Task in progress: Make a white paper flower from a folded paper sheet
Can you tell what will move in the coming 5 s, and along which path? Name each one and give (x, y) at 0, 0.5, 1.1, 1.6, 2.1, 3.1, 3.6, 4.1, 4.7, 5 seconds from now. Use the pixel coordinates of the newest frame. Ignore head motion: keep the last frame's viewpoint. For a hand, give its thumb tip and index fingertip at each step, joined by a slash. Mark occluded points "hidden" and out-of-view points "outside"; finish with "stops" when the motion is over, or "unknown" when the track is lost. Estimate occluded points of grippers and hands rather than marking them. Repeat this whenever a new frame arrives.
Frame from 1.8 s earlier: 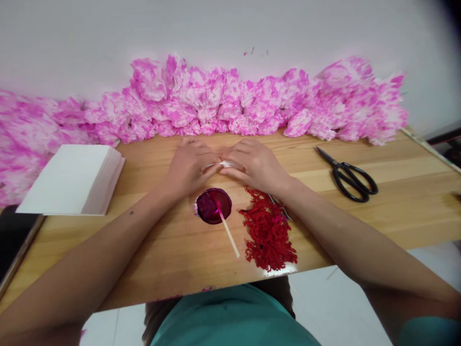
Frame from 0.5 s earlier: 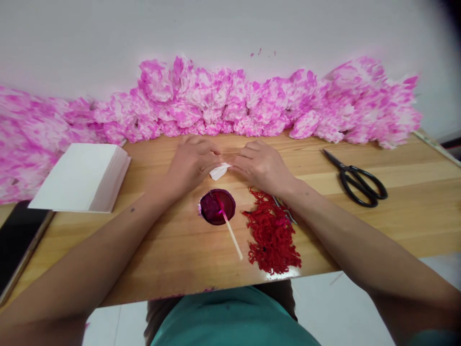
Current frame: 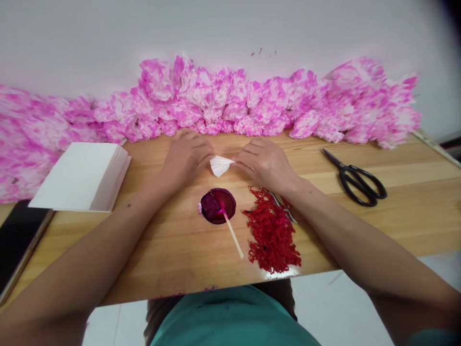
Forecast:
white pleated paper: (222, 164) (224, 162) (221, 166) (226, 159) (225, 160) (225, 158) (225, 160) (224, 157) stops
left hand: (216, 154)/(212, 159) (220, 158)/(217, 159) (222, 156)/(216, 158) (218, 156)/(214, 155) (222, 161)/(218, 159) (214, 152)/(210, 154) (226, 163)/(224, 163) (222, 157)/(217, 161) (227, 163)/(221, 160) (227, 162)/(223, 162)

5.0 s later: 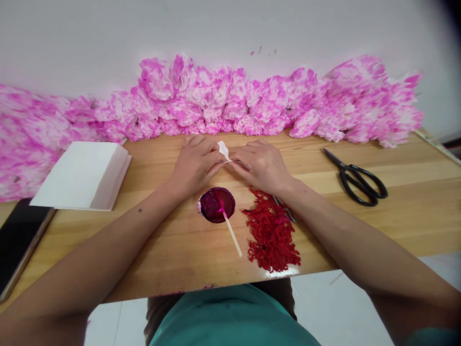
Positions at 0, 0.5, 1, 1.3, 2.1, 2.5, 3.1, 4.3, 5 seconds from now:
white pleated paper: (224, 153) (224, 155) (224, 165) (233, 167) (234, 174) (231, 167) (230, 163) (231, 168) (230, 160)
left hand: (226, 161)/(223, 161) (214, 150)/(210, 150) (229, 166)/(228, 161) (225, 162)/(220, 166) (228, 167)/(220, 170) (223, 163)/(216, 167) (220, 162)/(213, 168) (225, 164)/(216, 168) (219, 160)/(213, 166)
right hand: (228, 162)/(234, 164) (233, 161)/(236, 162) (228, 165)/(230, 165) (238, 154)/(240, 158) (229, 167)/(229, 166) (236, 159)/(237, 162) (241, 156)/(235, 157) (234, 160)/(233, 162) (244, 152)/(243, 153)

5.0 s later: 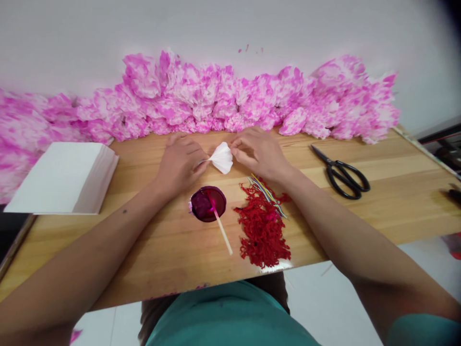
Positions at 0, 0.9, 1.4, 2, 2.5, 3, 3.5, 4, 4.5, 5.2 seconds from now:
right hand: (234, 150)/(233, 151) (225, 159)/(222, 158) (224, 156)/(221, 159) (236, 148)/(233, 147) (231, 152)/(232, 156) (226, 156)/(226, 155) (235, 144)/(235, 144) (236, 142)/(234, 145) (223, 160)/(222, 159) (234, 145)/(235, 148)

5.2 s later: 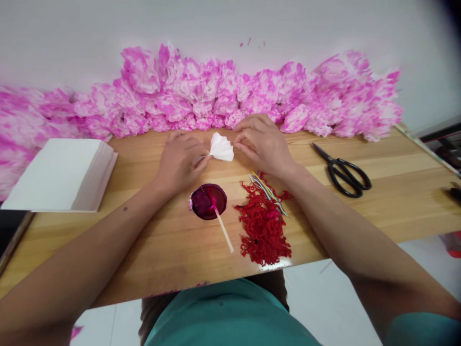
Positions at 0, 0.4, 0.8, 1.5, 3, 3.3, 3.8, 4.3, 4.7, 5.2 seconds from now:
white pleated paper: (220, 148) (219, 149) (218, 148) (215, 148) (209, 144) stops
large pile of red yarn: (263, 228) (263, 228) (263, 228) (263, 228) (263, 228) (263, 228) (260, 233) (253, 244) stops
bundle of thin silvery wires: (268, 192) (268, 192) (268, 192) (268, 192) (274, 182) (264, 177) (261, 166) stops
small clump of red yarn: hidden hidden hidden hidden hidden hidden hidden hidden (261, 184) (296, 189)
left hand: (211, 155)/(205, 161) (212, 155)/(206, 161) (213, 156)/(208, 162) (205, 155)/(201, 160) (199, 151)/(198, 154) stops
right hand: (235, 142)/(237, 145) (222, 159)/(224, 157) (225, 152)/(226, 156) (255, 147)/(256, 148) (283, 181)/(278, 178) (267, 189)/(263, 169) (271, 240)/(256, 208) (266, 206)/(250, 200) (267, 187)/(269, 193) (305, 182)/(305, 191)

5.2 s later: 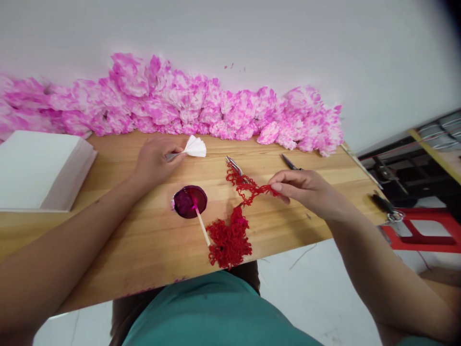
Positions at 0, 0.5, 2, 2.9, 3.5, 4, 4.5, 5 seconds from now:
white pleated paper: (194, 147) (194, 147) (195, 147) (193, 148) (195, 147) (178, 156) (202, 148) (202, 146)
small clump of red yarn: (262, 190) (256, 231) stops
single strand of red yarn: hidden hidden (255, 166) (246, 170) (230, 149) (189, 152) (192, 155) (191, 150)
left hand: (186, 152)/(182, 159) (186, 153)/(182, 159) (186, 151)/(183, 157) (186, 152)/(184, 157) (186, 150)/(185, 155) (186, 153)/(187, 158) (192, 152)/(192, 159) (190, 150)/(190, 154)
right hand: (270, 186)/(271, 193) (277, 211)/(270, 212) (255, 167)/(256, 168) (250, 163)/(246, 156) (229, 146)/(228, 141) (189, 145)/(180, 140) (205, 146)/(198, 133) (188, 160)/(185, 145)

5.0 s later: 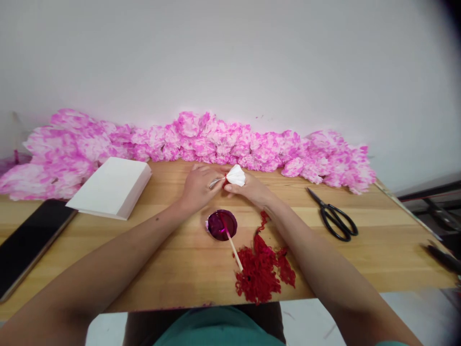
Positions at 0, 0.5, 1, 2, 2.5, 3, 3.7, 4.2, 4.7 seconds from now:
white pleated paper: (234, 176) (233, 172) (229, 171) (218, 174) (217, 175) (216, 175) (221, 176) (222, 185) (225, 193)
left hand: (224, 179)/(223, 182) (224, 177)/(222, 182) (225, 178)/(227, 178) (227, 174)/(220, 180) (225, 175)/(218, 181) (224, 174)/(218, 181) (230, 179)/(225, 175) (221, 173)/(217, 174) (223, 185)/(225, 185)
right hand: (224, 188)/(220, 174) (223, 184)/(225, 183) (227, 178)/(230, 184) (226, 185)/(230, 194) (233, 178)/(230, 184) (226, 182)/(225, 175) (228, 177)/(230, 180) (229, 179)/(231, 184) (224, 181)/(224, 183)

